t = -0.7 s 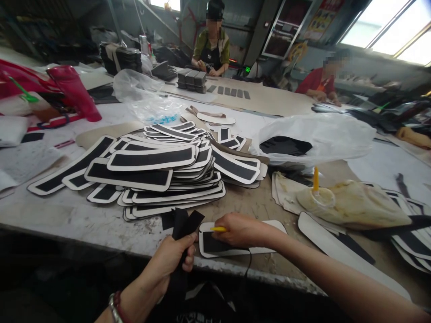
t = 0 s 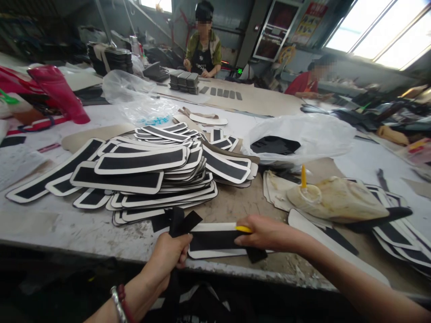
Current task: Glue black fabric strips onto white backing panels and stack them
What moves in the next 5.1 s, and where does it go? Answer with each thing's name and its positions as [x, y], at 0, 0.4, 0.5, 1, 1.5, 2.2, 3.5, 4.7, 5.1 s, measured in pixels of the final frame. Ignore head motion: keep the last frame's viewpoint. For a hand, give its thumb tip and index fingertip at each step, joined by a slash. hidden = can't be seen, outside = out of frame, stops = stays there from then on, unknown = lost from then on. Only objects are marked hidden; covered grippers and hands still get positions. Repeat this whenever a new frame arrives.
bundle of black fabric strips: [179, 233] [179, 231] [180, 230] [182, 229] [182, 229] [184, 227] stops
yellow-handled glue brush: [245, 230] [280, 229] [278, 229] [276, 228] [274, 227] [287, 226] [276, 220] [282, 221] [267, 226]
black fabric strip: [222, 240] [234, 240] [235, 241] [239, 240] [239, 241] [240, 245] stops
left hand: [193, 233]/[187, 250] [195, 233]/[188, 254] [195, 234]/[189, 255] [197, 232]/[191, 254] [197, 233]/[191, 255] [197, 234]/[191, 257] stops
right hand: [240, 240]/[245, 244] [270, 231]/[275, 239] [268, 232]/[272, 238] [267, 231]/[271, 238] [267, 232]/[272, 238] [282, 228]/[283, 232] [270, 219]/[268, 227] [281, 218]/[279, 221] [252, 221]/[256, 217]

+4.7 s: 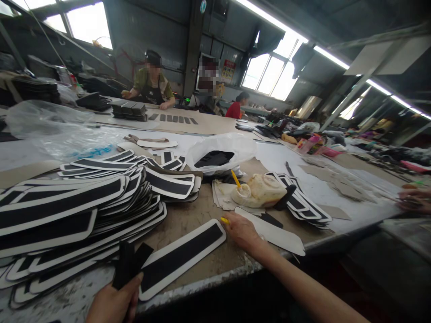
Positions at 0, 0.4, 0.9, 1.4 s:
yellow-handled glue brush: [226, 222] [216, 231] [227, 223] [228, 222]
left hand: [144, 270]/[135, 305] [145, 269]/[135, 301] [145, 270]/[136, 304] [137, 274]/[123, 305]
right hand: [223, 219]/[225, 223] [203, 231]/[206, 226] [221, 218]/[218, 220] [220, 223]/[226, 232]

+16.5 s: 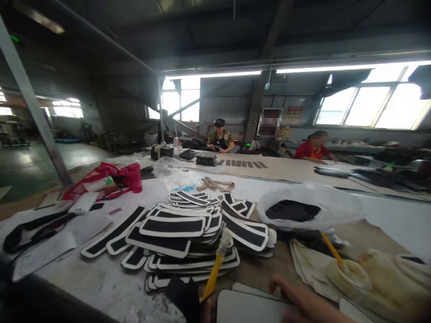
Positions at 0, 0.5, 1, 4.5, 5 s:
stack of white backing panels: [253, 307] [274, 309] stops
right hand: [289, 314]/[268, 289] outside outside unknown

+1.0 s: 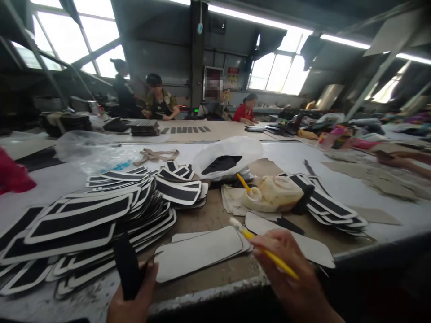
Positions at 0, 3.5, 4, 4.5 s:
yellow-handled glue brush: [266, 251] hidden hidden [223, 250]

